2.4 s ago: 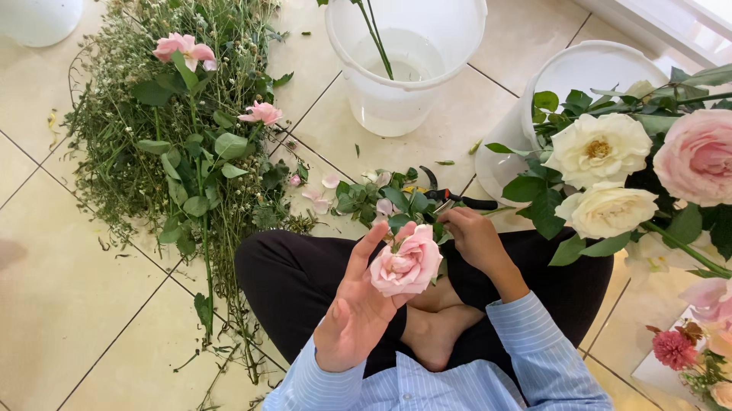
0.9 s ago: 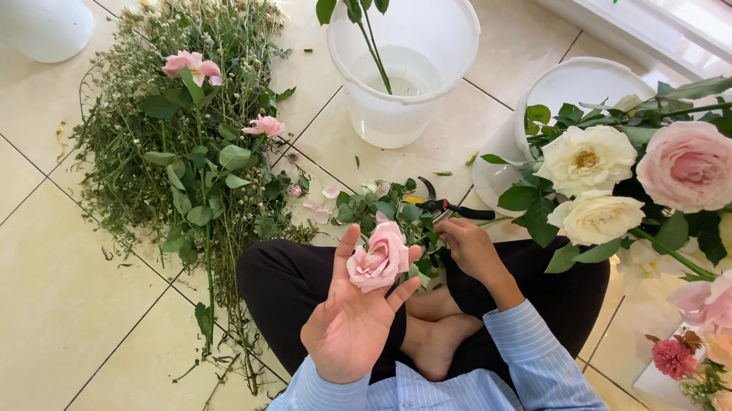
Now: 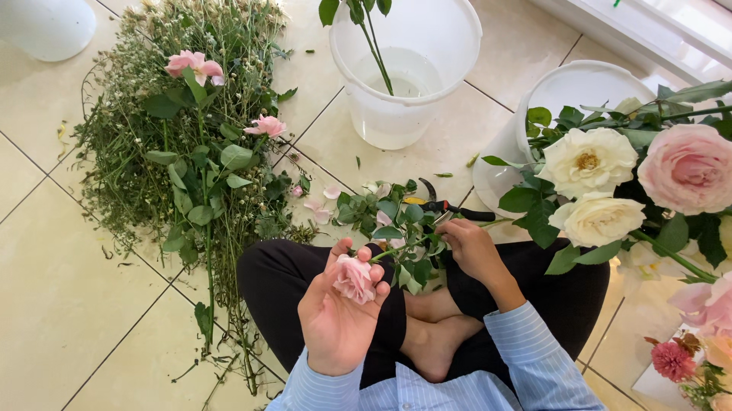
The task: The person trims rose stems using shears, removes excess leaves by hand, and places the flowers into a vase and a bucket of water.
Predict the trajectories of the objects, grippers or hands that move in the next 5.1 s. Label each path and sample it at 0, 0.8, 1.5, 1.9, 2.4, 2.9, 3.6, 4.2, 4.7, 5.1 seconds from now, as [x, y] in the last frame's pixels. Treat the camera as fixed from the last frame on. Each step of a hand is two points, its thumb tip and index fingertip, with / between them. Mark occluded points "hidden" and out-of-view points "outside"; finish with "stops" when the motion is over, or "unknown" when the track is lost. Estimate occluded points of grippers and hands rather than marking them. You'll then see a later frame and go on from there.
left hand: [333, 268]/[347, 244] [347, 258]/[351, 251] [357, 272]/[349, 250] [357, 272]/[348, 251] [340, 278]/[329, 242] [329, 273]/[320, 241] [333, 273]/[324, 241] [338, 282]/[330, 249] [342, 280]/[335, 253] [347, 278]/[336, 251]

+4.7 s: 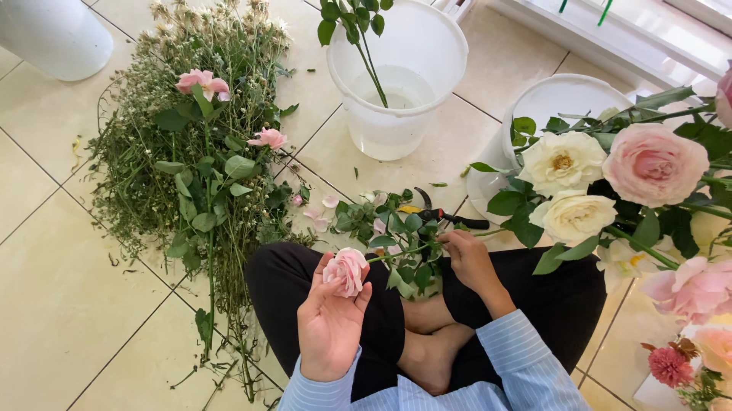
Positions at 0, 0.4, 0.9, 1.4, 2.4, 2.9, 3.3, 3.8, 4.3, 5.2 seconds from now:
pink rose with long leafy stem: [387, 257] [386, 256] [384, 254] [392, 253] [386, 246] [387, 241] [386, 237] [345, 250] [335, 254] [265, 248]
left hand: [336, 281]/[331, 256] [341, 278]/[332, 254] [340, 274]/[330, 252] [349, 276]/[343, 244] [319, 243]/[329, 222] [315, 245]/[322, 218] [292, 244]/[287, 220] [376, 264]/[366, 244] [380, 266]/[378, 247] [322, 240]/[316, 237]
right hand: [449, 241]/[438, 242] [448, 244]/[438, 243] [442, 247]/[435, 243] [443, 248]/[436, 242] [450, 243]/[447, 242] [454, 237]/[447, 238] [451, 237]/[440, 234] [427, 247]/[404, 239] [407, 245]/[395, 245] [413, 261]/[419, 221]

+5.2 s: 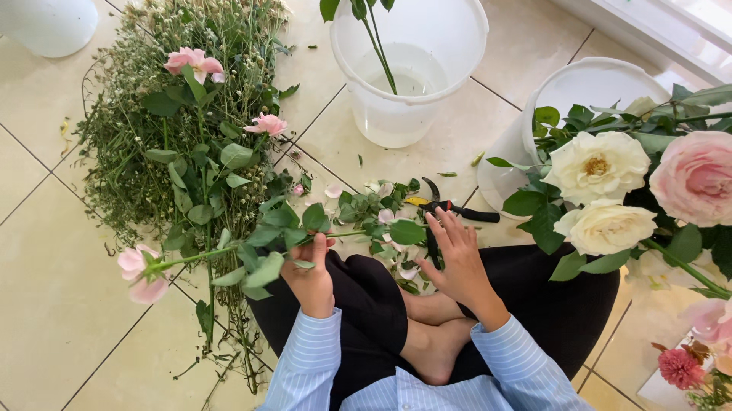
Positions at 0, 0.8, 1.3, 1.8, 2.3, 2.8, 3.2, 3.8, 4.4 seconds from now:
pink rose with long leafy stem: [263, 243] [259, 247] [231, 246] [224, 264] [231, 263] [231, 257] stops
black pruning shears: [441, 207] [441, 207] [441, 207] [441, 207] [441, 207] [441, 207] [441, 207] [450, 211] [446, 264]
left hand: [323, 235]/[317, 232] [360, 255]/[330, 229] [399, 259]/[398, 244] [344, 234]/[345, 231] [330, 228]/[331, 224] [342, 228]/[339, 224] [343, 228]/[342, 225] [340, 229]/[341, 226] [327, 223]/[326, 221]
right hand: [419, 257]/[426, 216] [436, 249]/[427, 247] [421, 246]/[411, 245] [440, 237]/[450, 216] [449, 308]/[459, 288] [413, 245]/[428, 232] [418, 247]/[461, 204] [443, 205]/[448, 218] [423, 277]/[435, 254]

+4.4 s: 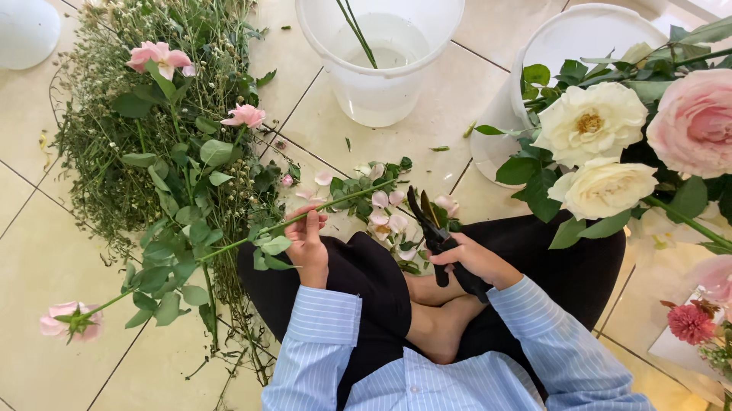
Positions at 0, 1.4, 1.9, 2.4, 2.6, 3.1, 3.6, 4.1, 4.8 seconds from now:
pink rose with long leafy stem: [217, 253] [190, 207] [202, 212] [200, 240] [198, 250] [186, 265] [218, 257] [229, 237] [232, 220]
black pruning shears: [440, 242] [423, 246] [433, 252] [433, 192] [427, 179] [424, 170] stops
left hand: [314, 212]/[313, 210] [317, 217]/[319, 219] [322, 222]/[324, 223] [305, 223]/[306, 223] [308, 222]/[310, 220] [329, 229]/[332, 228] [368, 228]/[366, 225] [384, 229]/[379, 229] [352, 227]/[349, 225]
right hand: [418, 258]/[430, 233] [428, 271]/[421, 261] [435, 277]/[436, 264] [428, 224]/[444, 200] [428, 199]/[441, 182] [404, 191]/[442, 169] [393, 235]/[377, 222] [406, 223]/[399, 228] [418, 218]/[406, 216]

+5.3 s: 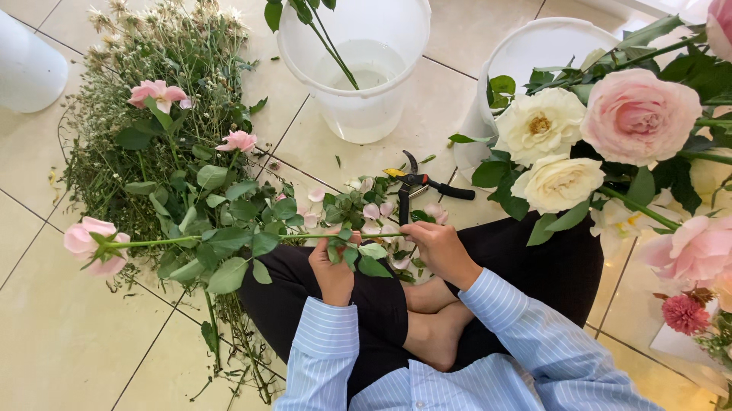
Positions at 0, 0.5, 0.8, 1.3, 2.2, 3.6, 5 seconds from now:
pink rose with long leafy stem: [234, 237] [225, 221] [230, 228] [232, 234] [325, 260] [366, 198] [348, 220]
left hand: [358, 237]/[351, 230] [366, 239]/[355, 238] [372, 241]/[361, 236] [373, 238]/[370, 231] [279, 239]/[256, 200] [302, 212]/[294, 201] [305, 230]/[276, 217]
right hand: [412, 231]/[400, 233] [413, 233]/[401, 234] [415, 236]/[404, 236] [417, 231]/[407, 231] [470, 208]/[460, 211] [481, 204]/[471, 199] [439, 216]/[434, 211]

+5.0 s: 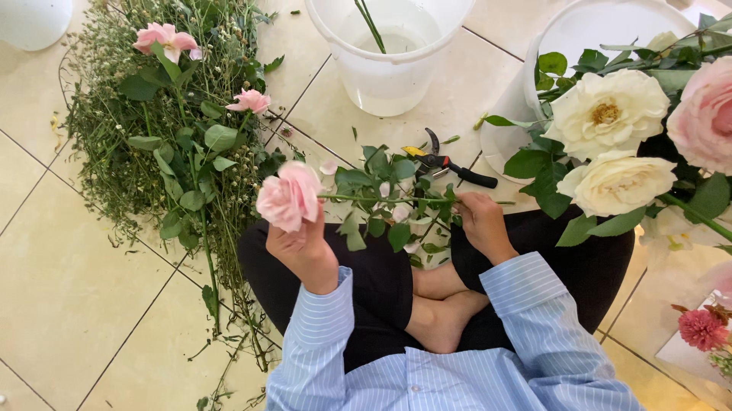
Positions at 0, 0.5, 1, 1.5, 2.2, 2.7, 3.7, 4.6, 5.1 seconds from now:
pink rose with long leafy stem: [360, 198] [291, 163] [222, 153] outside [639, 71] [632, 78] stops
white rose with long leafy stem: [369, 16] [369, 16] [369, 16] [369, 16] [369, 16] [369, 16] [369, 16] outside [241, 11]
left hand: [318, 207]/[288, 190] [390, 198]/[383, 166] [289, 136]/[277, 126] outside [555, 74]/[554, 56] [511, 99]/[540, 63] [356, 223]/[350, 200] [358, 219]/[352, 199] [360, 232]/[354, 208]
right hand: [458, 203]/[453, 198] [443, 196]/[429, 186] [467, 217]/[478, 195] [482, 246]/[485, 239] [483, 243]/[482, 236] [473, 253]/[477, 242] [330, 12]/outside outside [322, 15]/[318, 14]

